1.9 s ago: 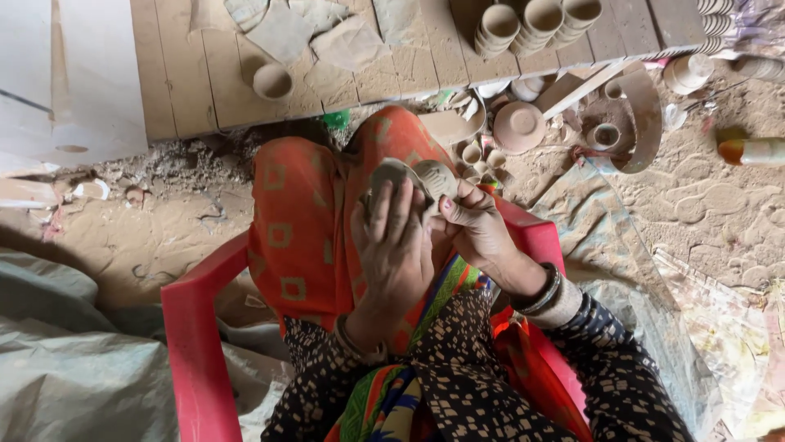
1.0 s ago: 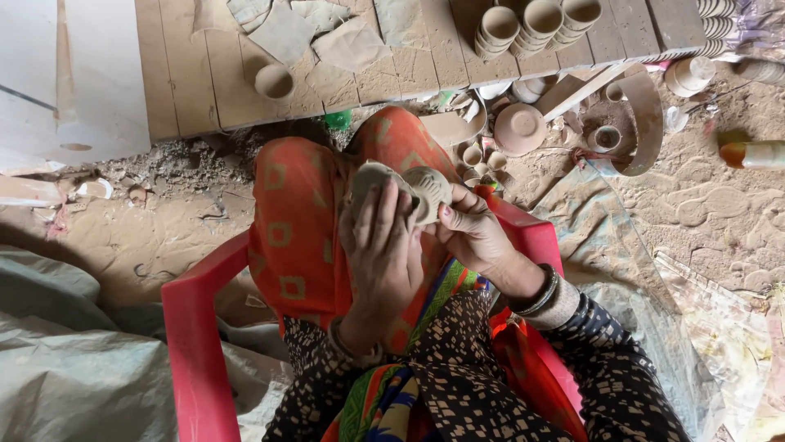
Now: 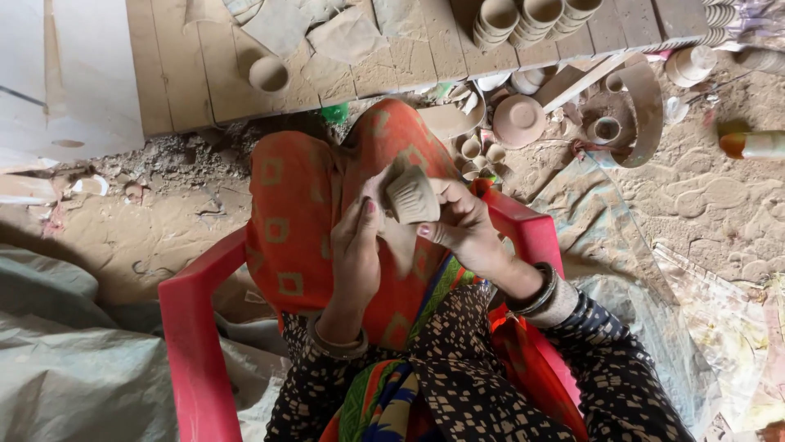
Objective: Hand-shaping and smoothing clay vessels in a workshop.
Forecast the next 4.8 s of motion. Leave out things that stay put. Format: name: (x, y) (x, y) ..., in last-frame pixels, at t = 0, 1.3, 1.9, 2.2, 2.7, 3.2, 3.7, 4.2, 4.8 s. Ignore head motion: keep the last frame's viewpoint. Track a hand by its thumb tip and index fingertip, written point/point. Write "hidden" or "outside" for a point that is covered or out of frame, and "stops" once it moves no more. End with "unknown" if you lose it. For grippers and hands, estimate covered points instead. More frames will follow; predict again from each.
small ribbed clay cup: (413, 196) (413, 203) (406, 212) (415, 203) (431, 209) (409, 206) (401, 228) (429, 211) (478, 206)
worn piece of sandpaper: (390, 211) (385, 192) (390, 228) (382, 187) (381, 208) (379, 212) (397, 181) (372, 186) (407, 183)
left hand: (369, 205)/(385, 181) (377, 206)/(389, 179) (369, 202)/(388, 182) (371, 214)/(382, 183) (425, 232)/(423, 204) (372, 200)/(386, 189) (359, 201)/(378, 194) (331, 205)/(348, 179) (414, 244)/(421, 200)
right hand: (422, 227)/(416, 197) (425, 227)/(415, 212) (414, 239)/(409, 224) (425, 228)/(420, 214) (428, 222)/(417, 209) (421, 237)/(405, 224) (410, 247)/(415, 193) (444, 242)/(432, 190) (500, 170)/(444, 203)

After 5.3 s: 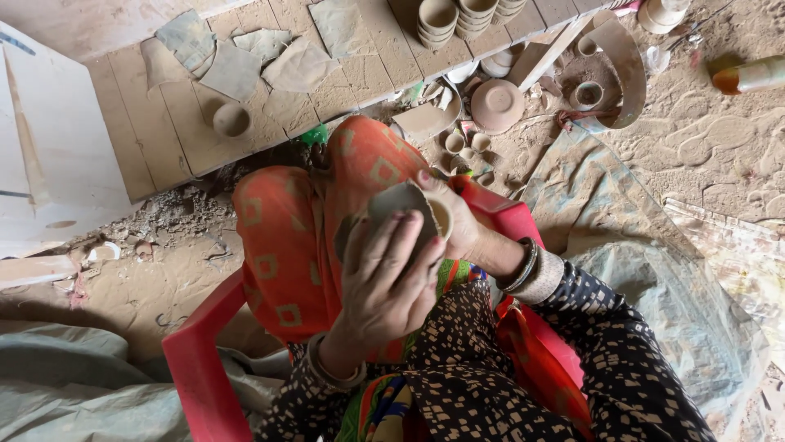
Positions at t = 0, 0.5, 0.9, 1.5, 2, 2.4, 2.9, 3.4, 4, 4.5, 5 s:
small ribbed clay cup: (438, 217) (424, 213) (415, 210) hidden hidden hidden (449, 196) (500, 109) outside outside outside
worn piece of sandpaper: (390, 217) (412, 263) (353, 230) (397, 238) (369, 244) (387, 203) (345, 177) (317, 227) stops
left hand: (426, 273)/(432, 235) (397, 233)/(378, 191) (312, 214)/(334, 171) (436, 260)/(434, 229) (422, 235)/(408, 204) (400, 190)/(398, 170) (305, 148)/(326, 131) (290, 209)/(303, 189) (334, 213)/(308, 187) (290, 209)/(309, 189) (296, 208)/(314, 188)
right hand: (425, 178)/(395, 205) (407, 206)/(396, 209) (444, 169)/(416, 185) (404, 214)/(395, 225) (393, 230)/(390, 230) (407, 224)/(397, 218) (485, 180)/(451, 174) (473, 154)/(471, 119) (534, 25)/(551, 24) (543, 22)/(560, 17) (595, 20)/(585, 45)

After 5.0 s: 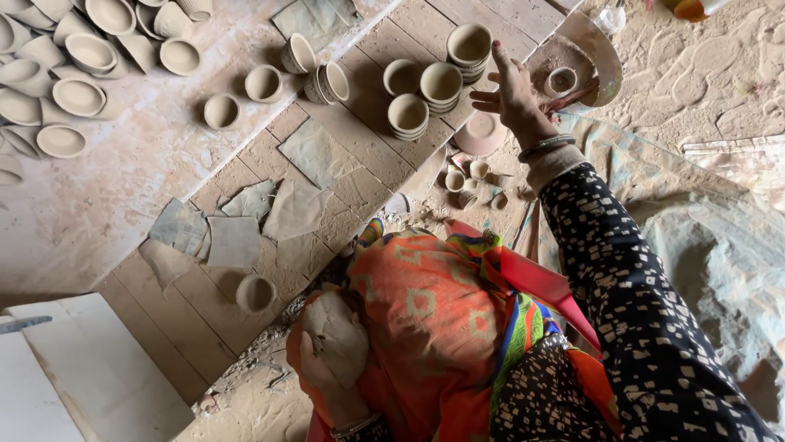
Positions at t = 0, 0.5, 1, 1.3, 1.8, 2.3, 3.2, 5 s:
small ribbed clay cup: (334, 82) (334, 82) (365, 84) (363, 94) (350, 245) (372, 292) hidden hidden
worn piece of sandpaper: (334, 336) (335, 329) (356, 333) (356, 332) (360, 335) (336, 341) (373, 343) (376, 351)
left hand: (302, 333)/(313, 304) (310, 325)/(317, 302) (321, 330)/(334, 304) (320, 329)/(333, 301) (327, 330)/(343, 303) (302, 342)/(313, 312) (444, 373)/(466, 346) (376, 327)/(361, 290)
right hand: (500, 43)/(506, 58) (520, 37)/(536, 33) (367, 95)/(371, 83) (385, 101)/(380, 101) (360, 211)/(339, 226) (344, 241)/(342, 310) (422, 325)/(392, 310) (397, 329)/(396, 321)

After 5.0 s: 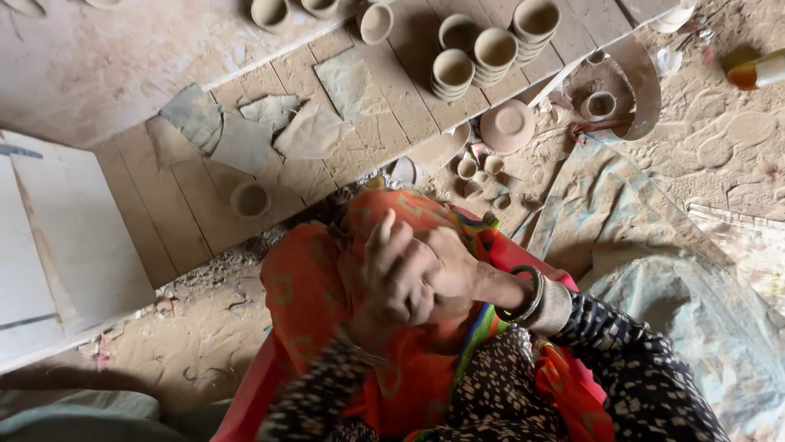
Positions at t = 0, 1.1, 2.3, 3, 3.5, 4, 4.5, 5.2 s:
worn piece of sandpaper: (399, 273) (420, 284) (430, 280) hidden hidden (415, 283) (421, 279) (404, 272)
left hand: (405, 250)/(400, 212) (397, 250)/(387, 219) (422, 257)/(421, 226) (432, 264)/(437, 246) (451, 278)/(457, 249) (396, 232)/(402, 209) (397, 235)/(407, 203) (398, 242)/(383, 210)
right hand: (408, 268)/(407, 262) (404, 252)/(395, 244) (417, 257)/(427, 252) (426, 254)/(419, 247) (439, 255)/(430, 237) (412, 260)/(416, 241) (411, 257)/(419, 250) (405, 262)/(411, 255)

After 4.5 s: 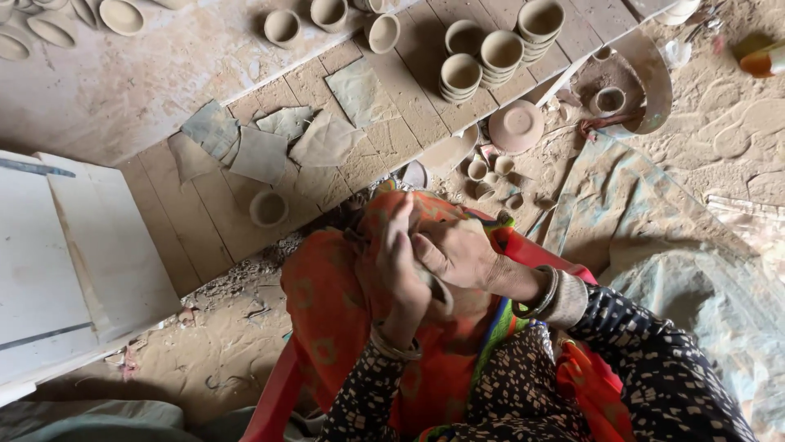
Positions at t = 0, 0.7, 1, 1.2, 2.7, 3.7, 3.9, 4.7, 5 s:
small ribbed clay cup: hidden hidden (446, 213) (466, 214) (433, 211) (433, 234) (442, 240) (432, 236) (440, 253)
worn piece of sandpaper: (428, 280) (411, 273) (386, 244) (366, 254) (423, 250) (429, 263) (427, 260) (424, 261) (417, 262)
left hand: (403, 237)/(413, 206) (405, 244)/(389, 213) (336, 227)/(343, 202) (333, 226)/(349, 205) (440, 246)/(437, 226) (447, 254)/(452, 241) (435, 262)/(433, 237) (448, 258)/(444, 240) (428, 250)/(426, 228)
right hand: (419, 259)/(426, 253) (412, 263)/(418, 257) (454, 200)/(432, 213) (480, 176)/(439, 211) (424, 207)/(417, 207) (434, 208)/(419, 219) (441, 216)/(427, 225) (431, 220)/(424, 227) (436, 250)/(429, 239)

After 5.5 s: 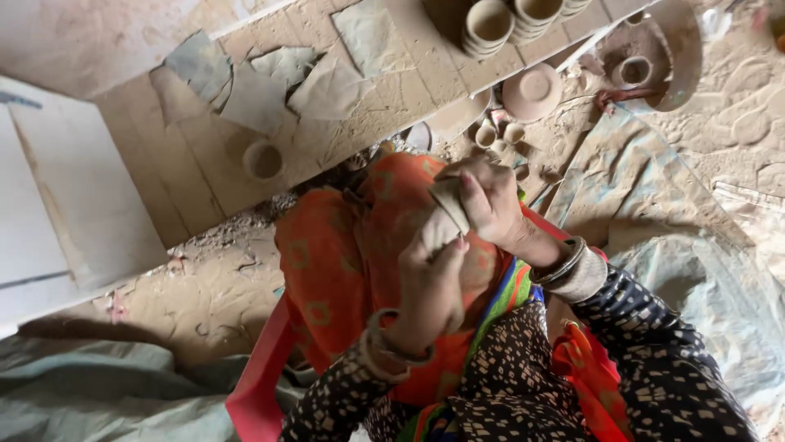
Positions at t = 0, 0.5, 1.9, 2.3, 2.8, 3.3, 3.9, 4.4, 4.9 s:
small ribbed clay cup: (453, 200) (444, 225) (409, 205) (463, 211) (422, 214) (417, 220) (409, 232) (415, 214) (425, 234)
worn piece of sandpaper: (440, 231) (423, 240) (371, 232) (332, 252) (330, 266) (400, 253) (415, 272) stops
left hand: (462, 244)/(461, 227) (432, 245)/(430, 219) (335, 226)/(368, 196) (292, 254)/(311, 218) (308, 272)/(317, 238) (432, 261)/(427, 236) (427, 262)/(425, 236) (432, 260)/(429, 240) (440, 262)/(437, 255)
right hand: (458, 185)/(442, 191) (440, 199)/(429, 202) (421, 228)/(395, 208) (460, 154)/(421, 203) (440, 177)/(408, 184) (427, 196)/(400, 205) (407, 206)/(393, 207) (416, 209)/(398, 205) (417, 211)/(406, 215)

